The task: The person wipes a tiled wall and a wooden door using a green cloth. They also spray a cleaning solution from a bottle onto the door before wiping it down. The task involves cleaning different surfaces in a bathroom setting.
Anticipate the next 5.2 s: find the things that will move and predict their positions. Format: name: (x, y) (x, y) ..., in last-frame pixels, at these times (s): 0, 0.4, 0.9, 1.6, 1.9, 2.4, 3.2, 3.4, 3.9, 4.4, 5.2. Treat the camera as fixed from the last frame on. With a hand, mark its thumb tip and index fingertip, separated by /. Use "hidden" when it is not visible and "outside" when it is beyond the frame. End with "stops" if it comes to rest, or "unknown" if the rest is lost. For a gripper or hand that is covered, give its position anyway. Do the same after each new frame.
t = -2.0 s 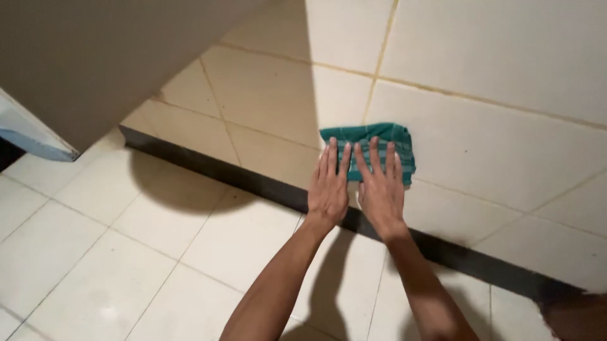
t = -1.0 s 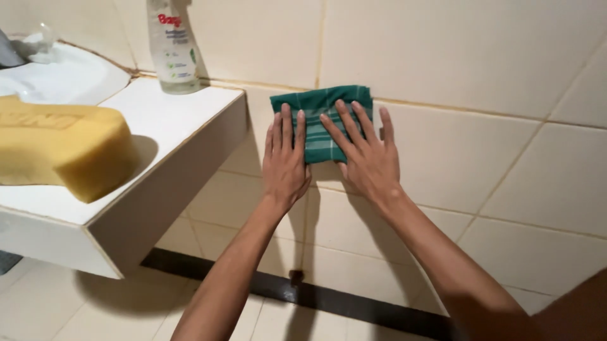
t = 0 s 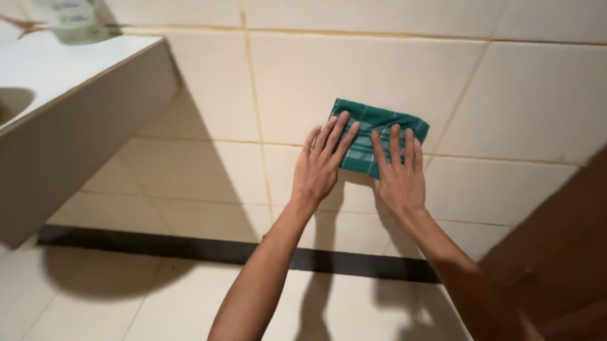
green striped cloth: (376, 137) (355, 129) (358, 95) (489, 82) (503, 110) (446, 161) (434, 179) (476, 175) (465, 236) (437, 212) (423, 203)
left hand: (328, 153)/(355, 122) (309, 143)/(330, 111) (312, 111)/(337, 73) (438, 102)/(475, 60) (469, 128)/(494, 93) (409, 176)/(439, 145) (396, 206)/(418, 169) (441, 209)/(462, 164) (436, 254)/(450, 226) (388, 234)/(403, 202) (394, 225)/(412, 195)
right hand: (378, 176)/(377, 133) (367, 168)/(353, 123) (376, 135)/(363, 87) (503, 132)/(506, 73) (510, 152)/(525, 104) (426, 198)/(464, 159) (449, 214)/(457, 166) (487, 213)/(501, 163) (467, 276)/(474, 232) (448, 251)/(448, 203) (419, 244)/(434, 201)

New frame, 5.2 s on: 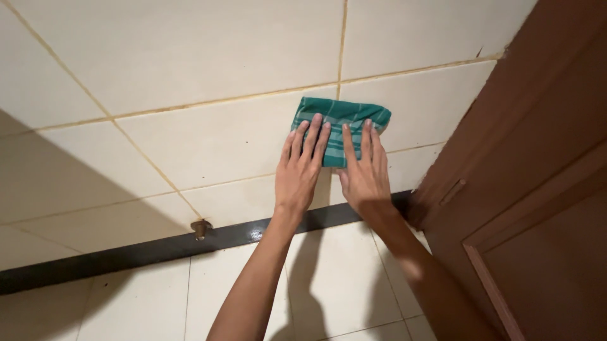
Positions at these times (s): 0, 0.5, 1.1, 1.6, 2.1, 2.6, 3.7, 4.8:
green striped cloth: (339, 131) (344, 130) (346, 129) (349, 128) (352, 131) (352, 131) (370, 149) (241, 184)
left hand: (313, 158)/(325, 123) (317, 156)/(332, 122) (319, 153)/(333, 121) (326, 152)/(337, 120) (326, 156)/(341, 123) (328, 156)/(341, 123) (353, 170)/(363, 140) (239, 219)/(231, 188)
right hand: (340, 173)/(348, 126) (346, 172)/(353, 126) (341, 170)/(357, 126) (344, 170)/(360, 125) (348, 173)/(362, 129) (362, 167)/(360, 124) (376, 185)/(387, 143) (265, 202)/(233, 177)

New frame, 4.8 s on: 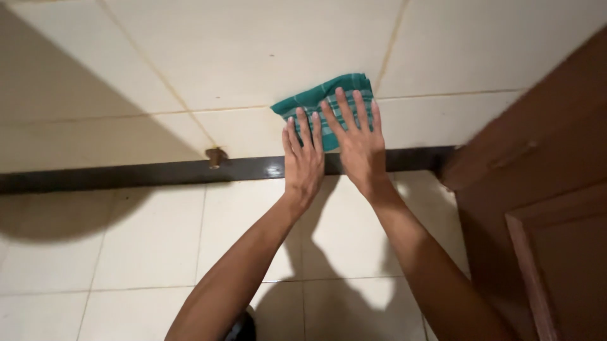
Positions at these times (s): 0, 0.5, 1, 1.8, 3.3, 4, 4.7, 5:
green striped cloth: (326, 111) (463, 103) (479, 116) (384, 124) (469, 145) (342, 145) (353, 152) (413, 137)
left hand: (312, 149)/(313, 114) (415, 133)/(445, 100) (451, 137)/(473, 111) (358, 144)/(374, 119) (442, 160)/(470, 136) (331, 163)/(342, 144) (328, 175)/(343, 149) (379, 165)/(401, 137)
right hand: (350, 135)/(325, 101) (469, 129)/(497, 86) (443, 135)/(501, 113) (364, 157)/(401, 124) (455, 166)/(487, 138) (337, 173)/(355, 146) (364, 170)/(354, 139) (433, 159)/(418, 122)

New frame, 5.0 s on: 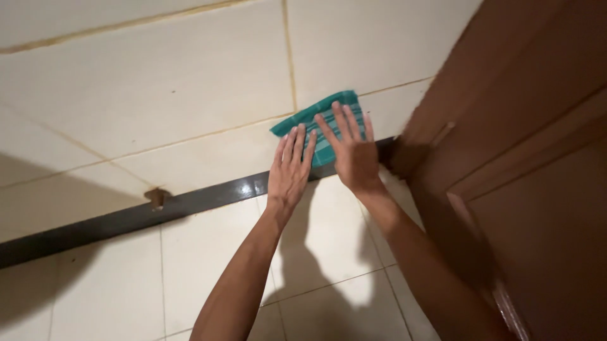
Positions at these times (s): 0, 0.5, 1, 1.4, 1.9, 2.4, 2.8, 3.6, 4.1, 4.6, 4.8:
green striped cloth: (321, 128) (381, 111) (325, 132) (248, 157) (116, 184) (118, 200) (157, 192) (237, 154) (253, 155) (203, 172) (150, 184)
left hand: (301, 160)/(312, 130) (360, 138)/(371, 109) (311, 153)/(325, 125) (230, 178)/(243, 149) (86, 222)/(94, 185) (116, 242)/(100, 201) (177, 230)/(145, 198) (252, 191)/(228, 156) (239, 192)/(238, 159) (177, 207)/(177, 175) (149, 224)/(127, 189)
right hand: (342, 144)/(319, 114) (387, 134)/(390, 97) (327, 164)/(337, 127) (251, 190)/(263, 151) (141, 214)/(110, 182) (158, 212)/(107, 201) (185, 205)/(152, 192) (265, 167)/(238, 152) (272, 169)/(251, 142) (223, 194)/(194, 160) (181, 196)/(134, 175)

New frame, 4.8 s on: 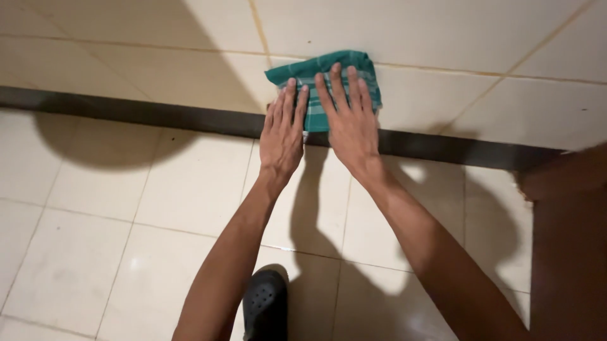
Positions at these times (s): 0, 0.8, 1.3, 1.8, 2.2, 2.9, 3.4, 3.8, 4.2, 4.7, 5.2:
green striped cloth: (323, 91) (362, 116) (497, 109) (600, 101) (570, 138) outside outside outside outside outside (303, 141)
left hand: (299, 131)/(303, 88) (334, 157)/(345, 120) (431, 158)/(459, 112) (521, 162)/(587, 94) (501, 152)/(563, 122) (595, 58)/outside outside outside outside (601, 133)/outside (231, 177)/(247, 118)
right hand: (344, 116)/(321, 76) (363, 122)/(349, 104) (517, 118)/(500, 86) (562, 149)/outside (559, 177)/outside outside outside outside (582, 173)/outside (551, 166)/outside (325, 203)/(278, 141)

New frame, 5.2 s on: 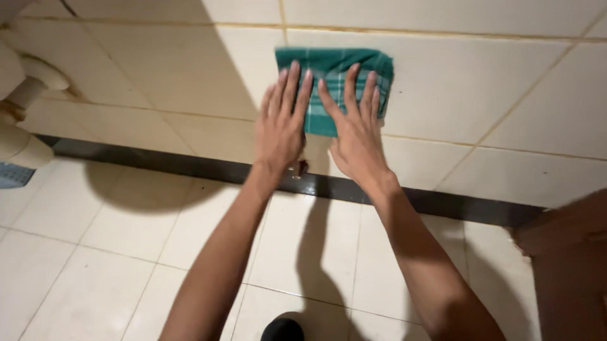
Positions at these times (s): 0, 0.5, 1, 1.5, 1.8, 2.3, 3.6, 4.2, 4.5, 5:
green striped cloth: (333, 89) (398, 117) (442, 140) (384, 132) (338, 135) (394, 106) (303, 106) (311, 112) (347, 95) (393, 61)
left hand: (292, 114)/(307, 73) (378, 163)/(374, 119) (400, 161)/(426, 125) (354, 142)/(380, 117) (306, 162)/(321, 125) (363, 143)/(376, 97) (289, 140)/(282, 101) (291, 139)/(289, 101) (327, 128)/(323, 79) (347, 89)/(369, 34)
right hand: (344, 134)/(321, 82) (412, 152)/(384, 114) (445, 185)/(441, 130) (374, 171)/(384, 129) (348, 165)/(328, 127) (405, 149)/(400, 92) (328, 133)/(299, 101) (347, 133)/(315, 101) (380, 128)/(352, 85) (411, 119)/(408, 51)

